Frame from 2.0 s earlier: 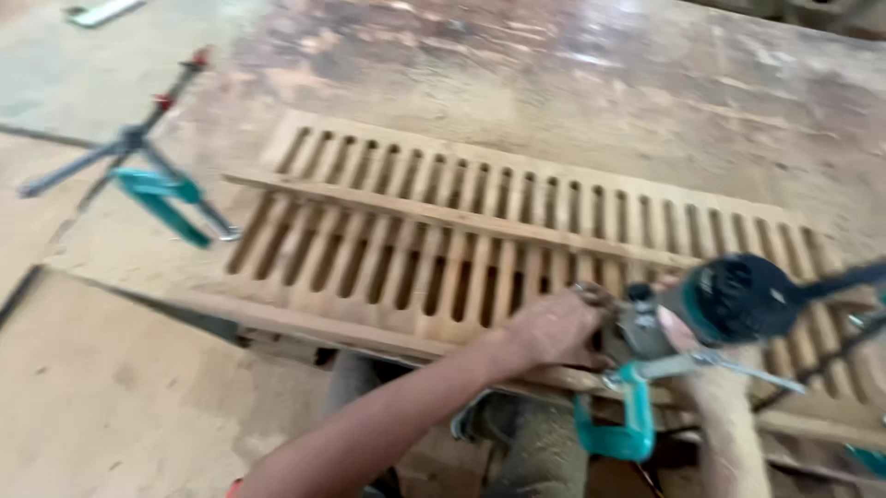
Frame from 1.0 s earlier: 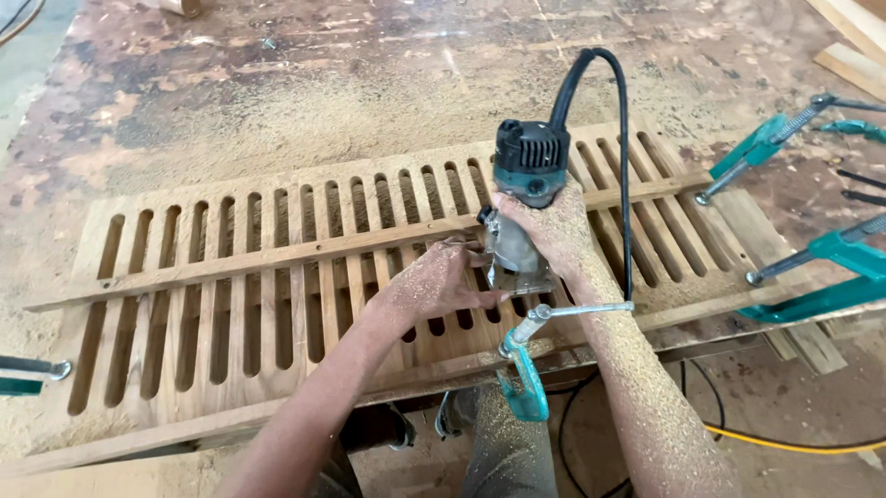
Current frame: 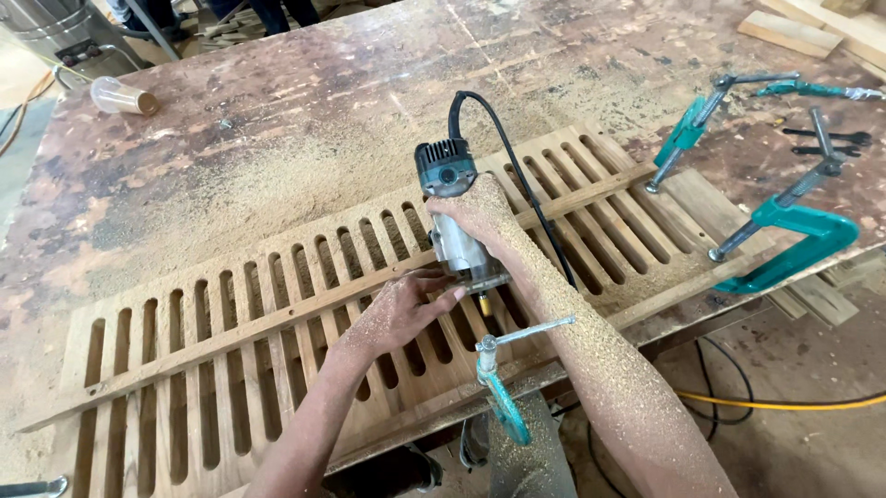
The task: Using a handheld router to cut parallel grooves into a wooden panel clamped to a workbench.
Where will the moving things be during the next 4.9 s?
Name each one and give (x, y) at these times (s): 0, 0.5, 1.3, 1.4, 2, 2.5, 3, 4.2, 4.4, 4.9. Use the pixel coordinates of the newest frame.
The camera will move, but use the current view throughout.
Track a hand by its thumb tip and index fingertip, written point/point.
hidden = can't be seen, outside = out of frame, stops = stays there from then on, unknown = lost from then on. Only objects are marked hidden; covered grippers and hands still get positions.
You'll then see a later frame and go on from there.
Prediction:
teal and black trim router: (454, 208) (472, 207) (498, 221) (506, 232) (516, 256) (509, 249) (506, 245) (498, 229) stops
left hand: (467, 301)/(459, 291) (483, 300)/(472, 294) (505, 338)/(488, 305) (500, 342)/(483, 305) (496, 344)/(481, 294) (494, 337)/(475, 295) (499, 318)/(474, 272) (477, 306)/(467, 268) (488, 304)/(472, 275) (487, 309)/(476, 280)
right hand: (418, 212)/(436, 202) (423, 227)/(442, 218) (466, 228)/(480, 202) (473, 247)/(483, 216) (477, 266)/(477, 247) (467, 260)/(479, 225) (471, 252)/(486, 204) (459, 243)/(472, 196) (460, 238)/(466, 210) (460, 241)/(472, 218)

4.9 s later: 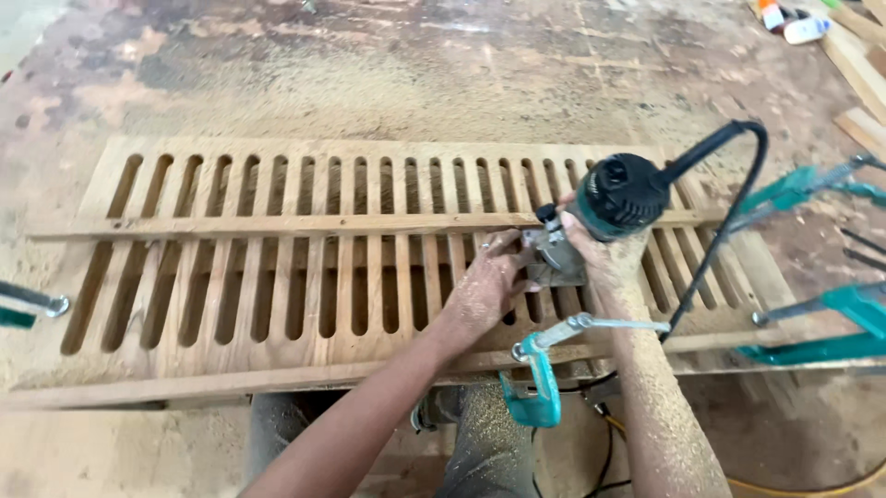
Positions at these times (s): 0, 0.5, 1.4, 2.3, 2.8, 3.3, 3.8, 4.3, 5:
teal and black trim router: (595, 219) (602, 241) (601, 243) (604, 247) (594, 240) (594, 238) (596, 258) (608, 279) (618, 281)
left hand: (537, 290)/(535, 259) (547, 301)/(546, 267) (552, 290)/(551, 253) (541, 287)/(550, 262) (572, 297)/(594, 319) (538, 303)/(528, 334) (547, 302)/(543, 264) (538, 316)/(546, 278) (536, 315)/(539, 286)
right hand: (557, 214)/(580, 196) (560, 233)/(569, 215) (551, 242)/(575, 217) (553, 245)/(571, 223) (561, 248)/(582, 216) (562, 246)/(574, 220) (549, 274)/(571, 245) (549, 288)/(569, 255) (559, 289)/(578, 258)

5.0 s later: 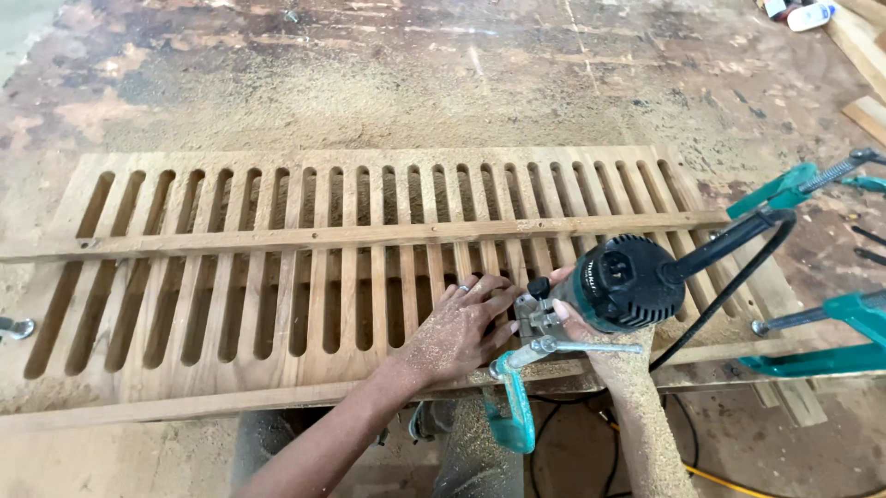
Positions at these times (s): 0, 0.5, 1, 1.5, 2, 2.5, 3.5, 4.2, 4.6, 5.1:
teal and black trim router: (598, 293) (603, 294) (593, 295) (590, 273) (580, 246) (577, 255) (571, 225) (588, 267) (587, 259) (573, 228)
left hand: (512, 330)/(517, 299) (513, 329)/(514, 297) (501, 315)/(505, 298) (497, 324)/(500, 287) (513, 330)/(545, 325) (485, 370)/(531, 354) (509, 298)/(506, 247) (530, 339)/(525, 280) (536, 345)/(528, 281) (527, 328)/(515, 278)
right hand: (536, 302)/(556, 269) (551, 297)/(570, 264) (552, 302)/(564, 271) (543, 274)/(559, 243) (532, 242)/(554, 216) (524, 251)/(533, 233) (529, 224)/(539, 207) (543, 267)/(549, 250) (538, 255)/(546, 235) (531, 223)/(547, 209)

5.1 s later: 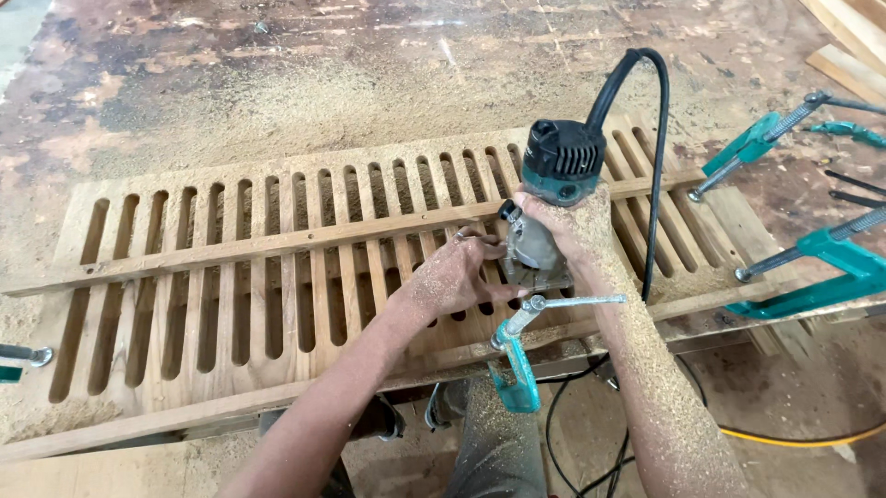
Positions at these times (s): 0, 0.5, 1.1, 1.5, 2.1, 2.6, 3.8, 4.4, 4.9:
teal and black trim router: (551, 196) (543, 189) (544, 178) (560, 182) (586, 203) (602, 222) (586, 206) (578, 197) (580, 193)
left hand: (519, 296)/(504, 252) (524, 294)/(505, 261) (555, 281)/(536, 270) (568, 280)/(544, 255) (560, 311)/(541, 264) (546, 310)/(547, 260) (542, 289)/(524, 241) (538, 279)/(519, 244) (537, 275)/(519, 237)
right hand: (511, 196)/(525, 181) (506, 185)/(523, 163) (490, 191)/(509, 179) (515, 177)/(525, 178) (539, 208)/(553, 184) (556, 231)/(566, 211) (544, 216)/(543, 201) (532, 205)/(543, 186) (531, 198)/(549, 174)

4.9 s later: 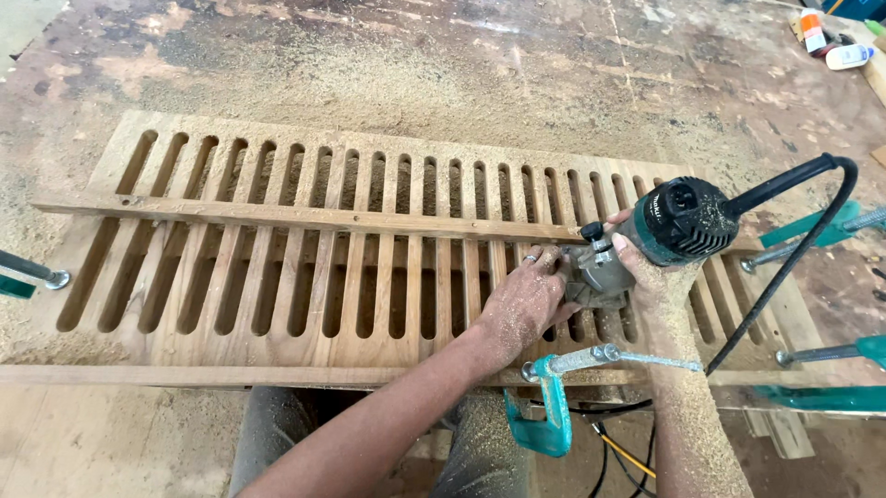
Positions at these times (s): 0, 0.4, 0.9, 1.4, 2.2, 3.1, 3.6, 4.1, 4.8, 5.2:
teal and black trim router: (651, 239) (650, 239) (653, 239) (652, 238) (661, 271) (670, 289) (674, 277) (675, 300) (671, 278) (671, 279)
left hand: (579, 311)/(567, 267) (574, 306)/(565, 262) (574, 305)/(567, 261) (585, 307)/(579, 263) (576, 331)/(581, 287) (594, 343)/(597, 294) (598, 326)/(596, 282) (588, 332)/(598, 302) (649, 366)/(659, 371) (613, 365)/(605, 355)
right hand: (602, 233)/(627, 213) (604, 234)/(632, 209) (605, 234)/(623, 215) (605, 238)/(638, 212) (621, 267)/(636, 252) (619, 287)/(633, 272) (624, 273)/(634, 256) (625, 302)/(632, 282) (620, 279)/(631, 255) (622, 281)/(628, 255)

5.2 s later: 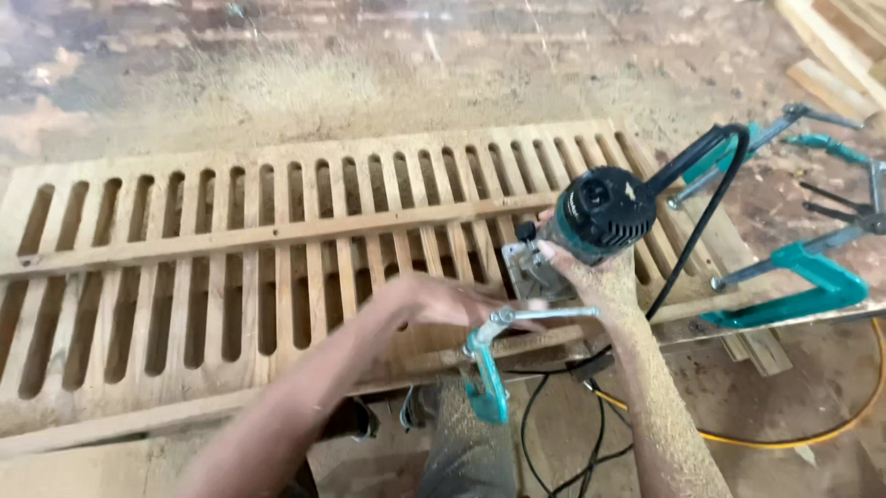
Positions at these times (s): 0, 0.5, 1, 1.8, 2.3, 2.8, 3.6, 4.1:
teal and black trim router: (581, 232) (590, 248) (595, 259) (597, 262) (595, 264) (591, 262) (574, 230) (567, 214)
left hand: (530, 326)/(537, 318) (509, 310)/(521, 261) (504, 310)/(518, 272) (505, 308)/(516, 269) (500, 310)/(514, 272) (497, 311)/(505, 276) (498, 311)/(497, 252) (497, 309)/(498, 254)
right hand: (537, 244)/(540, 218) (545, 261)/(549, 236) (547, 271)/(552, 247) (542, 272)/(549, 249) (545, 273)/(557, 247) (533, 273)/(546, 248) (512, 226)/(532, 205) (513, 220)/(531, 189)

